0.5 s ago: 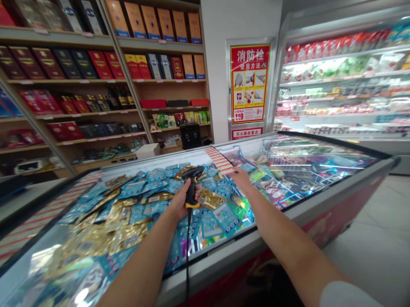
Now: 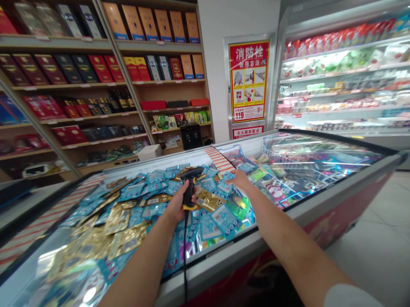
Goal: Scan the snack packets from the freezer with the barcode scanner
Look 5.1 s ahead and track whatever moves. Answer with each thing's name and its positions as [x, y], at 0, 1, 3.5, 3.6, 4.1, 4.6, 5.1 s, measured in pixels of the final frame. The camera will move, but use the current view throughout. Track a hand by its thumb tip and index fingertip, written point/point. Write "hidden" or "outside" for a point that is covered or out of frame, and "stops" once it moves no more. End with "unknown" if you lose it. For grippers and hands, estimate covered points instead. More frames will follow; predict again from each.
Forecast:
blue snack packet: [225, 180] [225, 180] [225, 180] [225, 180] [225, 180] [214, 177] [220, 168]
left hand: [189, 182]/[197, 189] [190, 182]/[199, 190] [191, 184]/[195, 190] [190, 184]/[194, 189] [188, 182]/[192, 182] stops
right hand: [225, 183]/[227, 176] [225, 175]/[225, 172] [230, 173]/[229, 164] [225, 175]/[223, 169] [213, 176]/[215, 182] [213, 182]/[215, 180] [226, 163]/[226, 160]

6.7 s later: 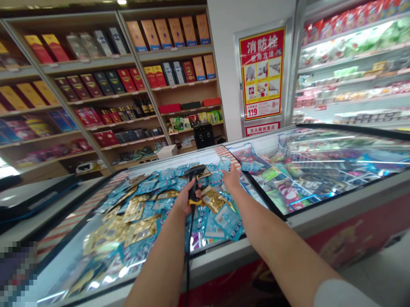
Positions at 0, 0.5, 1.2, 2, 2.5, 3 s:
blue snack packet: [225, 165] [214, 166] [212, 168] [223, 170] [231, 170] [231, 170]

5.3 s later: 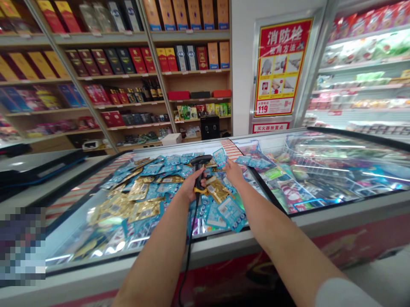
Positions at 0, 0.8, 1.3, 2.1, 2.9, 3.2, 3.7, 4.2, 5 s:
blue snack packet: hidden [228, 160] [240, 158] stops
gold snack packet: [215, 168] [215, 168] [215, 168] [216, 162] [223, 165] [226, 158] [228, 158] [220, 161] [221, 156]

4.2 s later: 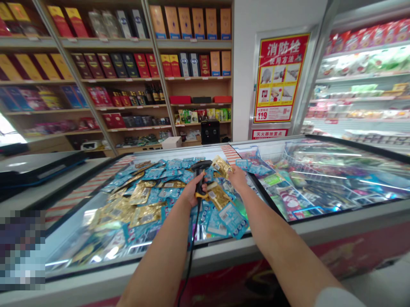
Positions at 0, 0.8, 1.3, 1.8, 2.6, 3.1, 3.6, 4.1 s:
gold snack packet: [222, 166] [223, 162] [231, 164] [234, 165] [237, 165] stops

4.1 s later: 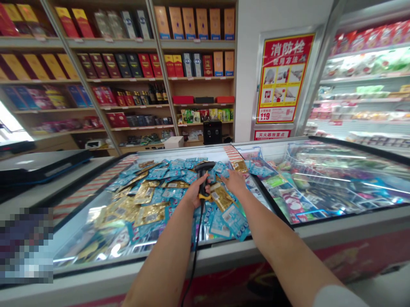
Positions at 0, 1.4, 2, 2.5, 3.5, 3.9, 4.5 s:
blue snack packet: [220, 169] [221, 175] [221, 173] [222, 171] [224, 176] [225, 176] [225, 162]
right hand: [222, 176]/[228, 170] [220, 183]/[225, 177] [221, 178]/[221, 176] [226, 173]/[224, 172] [229, 171]/[226, 172] [227, 173]/[228, 172] [230, 176]/[223, 169]

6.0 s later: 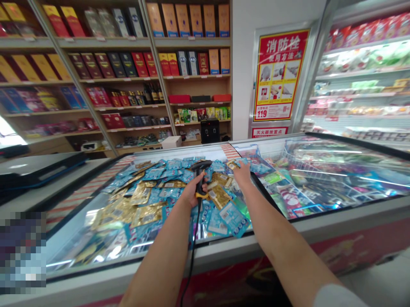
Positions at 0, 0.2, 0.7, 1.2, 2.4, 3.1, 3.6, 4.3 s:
blue snack packet: [218, 166] [218, 166] [218, 166] [218, 166] [219, 173] [219, 175] [222, 176] [222, 167]

